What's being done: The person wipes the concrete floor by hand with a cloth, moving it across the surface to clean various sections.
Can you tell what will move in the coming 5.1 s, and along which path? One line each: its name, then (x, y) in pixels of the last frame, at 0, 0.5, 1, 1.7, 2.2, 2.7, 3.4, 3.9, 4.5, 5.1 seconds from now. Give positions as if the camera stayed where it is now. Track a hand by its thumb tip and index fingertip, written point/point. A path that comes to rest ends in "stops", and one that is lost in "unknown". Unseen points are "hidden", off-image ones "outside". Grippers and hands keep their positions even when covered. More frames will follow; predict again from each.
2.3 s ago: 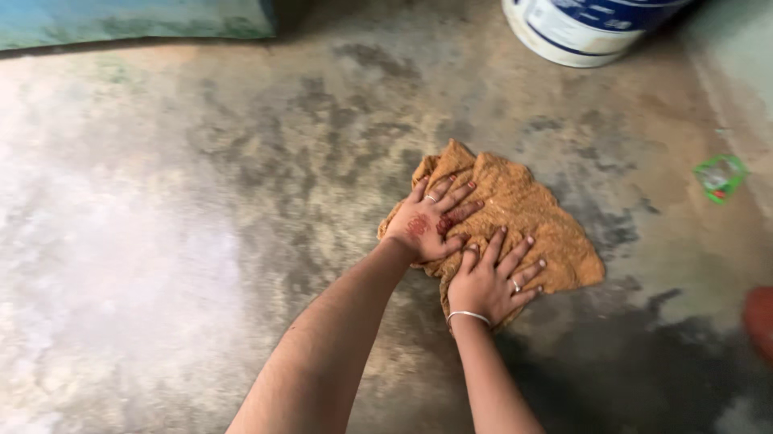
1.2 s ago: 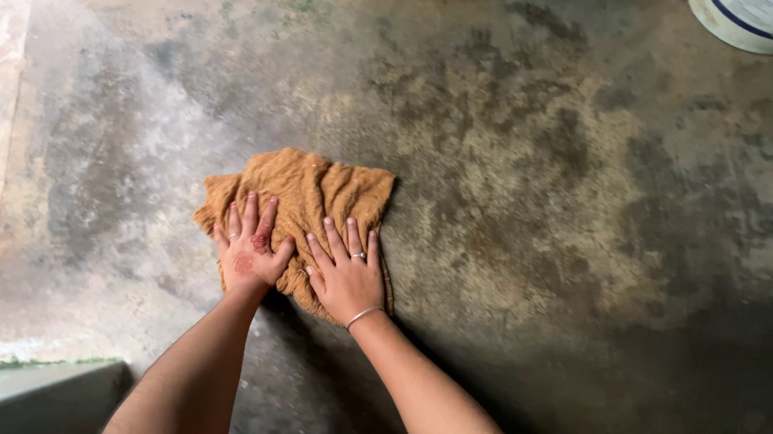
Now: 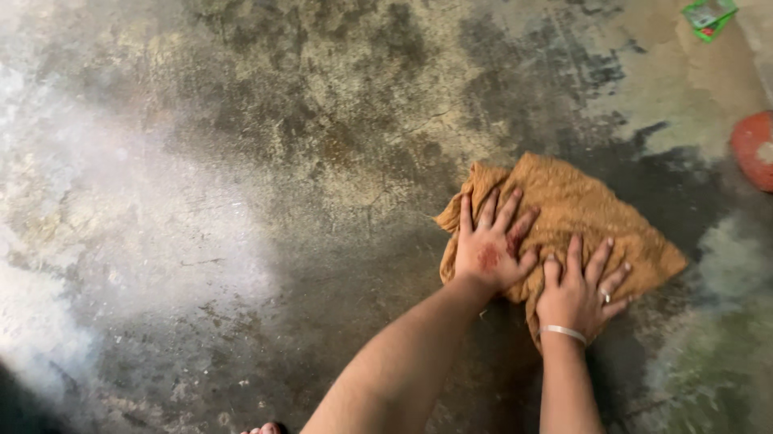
orange-brown cloth: (550, 239) (337, 130) (306, 142) (315, 147) (292, 327) (171, 421) (72, 268) (130, 300) (254, 360) (211, 277)
left hand: (535, 252)/(534, 204) (318, 158)/(293, 121) (316, 178)/(269, 149) (320, 181)/(278, 150) (270, 380)/(255, 331) outside/(133, 424) (81, 302)/(46, 275) (141, 327)/(97, 302) (257, 388)/(219, 351) (211, 306)/(179, 268)
right hand: (548, 258)/(575, 235) (337, 157)/(345, 120) (329, 153)/(311, 127) (328, 159)/(328, 128) (297, 361)/(310, 317) outside/(161, 427) (86, 300)/(75, 267) (144, 328)/(123, 294) (274, 392)/(262, 348) (221, 303)/(217, 264)

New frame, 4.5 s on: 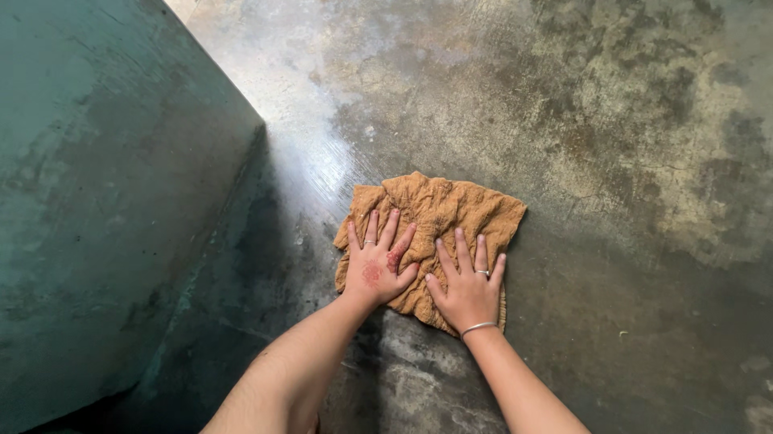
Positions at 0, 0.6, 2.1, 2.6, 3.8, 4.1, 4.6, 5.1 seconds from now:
orange-brown cloth: (430, 245) (431, 171) (321, 272) (344, 223) (462, 221) (507, 192) (722, 340) (628, 380)
left hand: (416, 266)/(412, 222) (416, 190)/(417, 150) (293, 296)/(304, 251) (334, 249)/(319, 202) (443, 236)/(442, 191) (498, 215)/(485, 171) (707, 365)/(721, 323) (592, 390)/(628, 360)
right hand: (429, 276)/(440, 240) (427, 192)/(437, 165) (300, 311)/(317, 272) (350, 250)/(354, 216) (455, 250)/(467, 218) (521, 216)/(530, 184) (730, 377)/(760, 353) (600, 397)/(635, 391)

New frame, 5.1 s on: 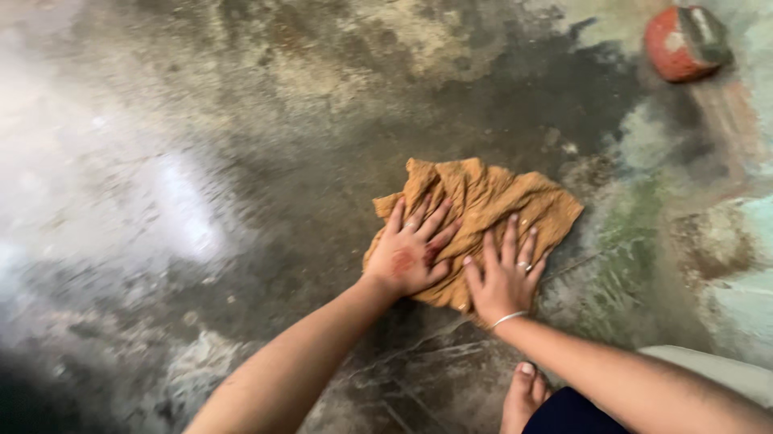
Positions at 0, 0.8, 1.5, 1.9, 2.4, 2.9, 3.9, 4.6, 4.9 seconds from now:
orange-brown cloth: (475, 231) (187, 241) (391, 197) (289, 197) (211, 163) (339, 134) (378, 13) (525, 45) (548, 187)
left hand: (451, 266)/(460, 218) (176, 284)/(145, 238) (376, 228)/(370, 179) (254, 236)/(247, 182) (196, 204)/(177, 149) (334, 167)/(330, 112) (378, 61)/(364, 13) (498, 71)/(523, 29) (515, 200)/(559, 176)
right hand: (466, 260)/(489, 232) (195, 269)/(190, 228) (395, 223)/(415, 190) (275, 228)/(291, 193) (219, 198)/(219, 157) (353, 173)/(373, 132) (396, 35)/(394, 10) (522, 81)/(554, 66) (540, 215)/(577, 221)

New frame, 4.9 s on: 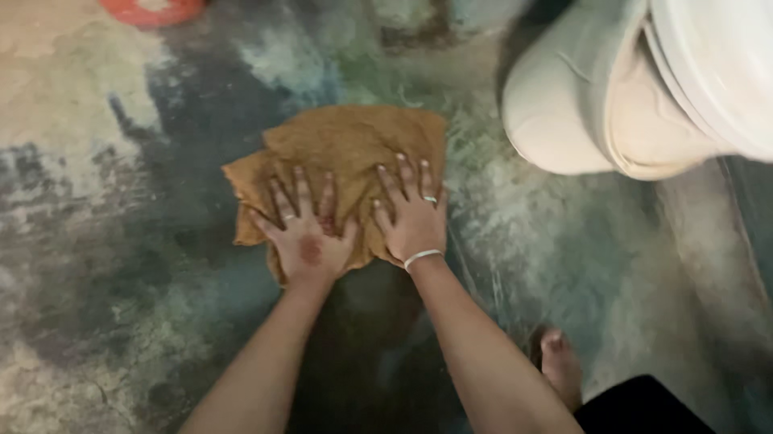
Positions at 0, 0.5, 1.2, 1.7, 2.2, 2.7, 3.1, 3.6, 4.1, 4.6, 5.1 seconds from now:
orange-brown cloth: (341, 187) (363, 219) (471, 248) (559, 364) (393, 353) (487, 366) (514, 380) (409, 313) (513, 381) (514, 342) (526, 251)
left hand: (353, 221)/(328, 171) (356, 227)/(346, 179) (461, 270)/(453, 225) (542, 389)/(553, 349) (363, 357)/(365, 314) (476, 388)/(476, 343) (492, 393)/(508, 354) (386, 320)/(382, 269) (495, 395)/(501, 346) (497, 361)/(509, 314) (509, 266)/(517, 225)
right hand: (373, 202)/(380, 163) (372, 261)/(389, 230) (497, 281)/(508, 246) (560, 389)/(584, 369) (389, 401)/(406, 360) (505, 401)/(522, 368) (506, 400)/(532, 374) (427, 351)/(435, 314) (518, 419)/(538, 387) (503, 377)/(523, 338) (525, 274)/(538, 246)

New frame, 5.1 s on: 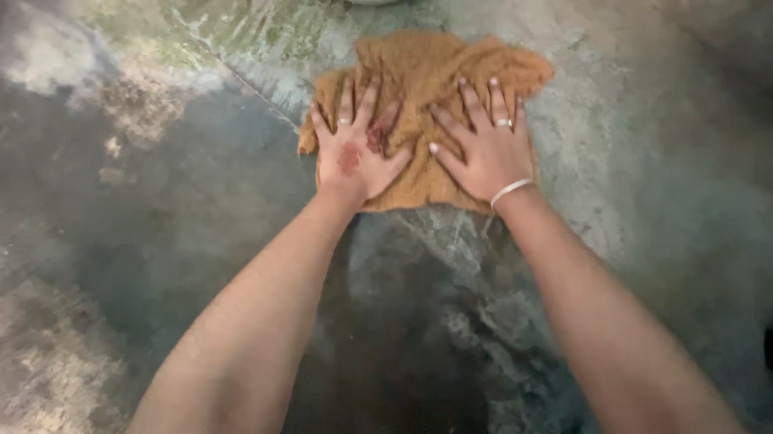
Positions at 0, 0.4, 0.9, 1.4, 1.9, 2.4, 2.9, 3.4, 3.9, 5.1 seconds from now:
orange-brown cloth: (423, 121) (414, 87) (369, 243) (294, 235) (274, 117) (301, 187) (333, 254) (320, 139) (329, 137) (448, 84)
left hand: (410, 151)/(397, 96) (399, 110)/(385, 58) (348, 272)/(337, 219) (282, 262)/(263, 212) (267, 142)/(239, 96) (298, 216)/(270, 167) (325, 282)/(302, 227) (315, 160)/(286, 109) (327, 162)/(295, 112) (442, 109)/(425, 54)
right hand: (433, 150)/(436, 107) (423, 104)/(429, 65) (374, 279)/(378, 234) (300, 266)/(297, 223) (285, 138)/(275, 96) (313, 216)/(313, 175) (342, 290)/(331, 240) (332, 164)/(316, 114) (347, 165)/(341, 119) (457, 104)/(464, 54)

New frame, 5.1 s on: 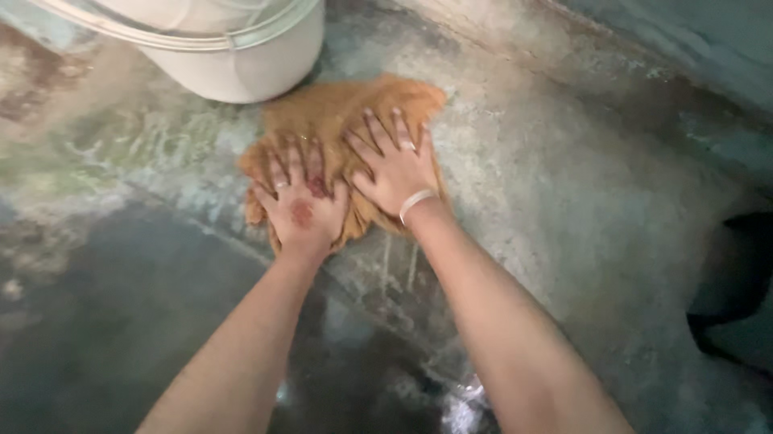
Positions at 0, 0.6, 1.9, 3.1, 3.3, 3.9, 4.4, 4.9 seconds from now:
orange-brown cloth: (343, 160) (455, 162) (416, 325) outside outside (632, 404) (625, 428) outside
left hand: (344, 182)/(317, 139) (450, 187)/(432, 142) (393, 326)/(417, 281) outside outside (621, 423)/(630, 373) outside/(607, 395) outside
right hand: (355, 175)/(350, 132) (477, 186)/(487, 143) (393, 370)/(422, 334) outside outside (639, 424)/(666, 389) outside/(655, 425) outside

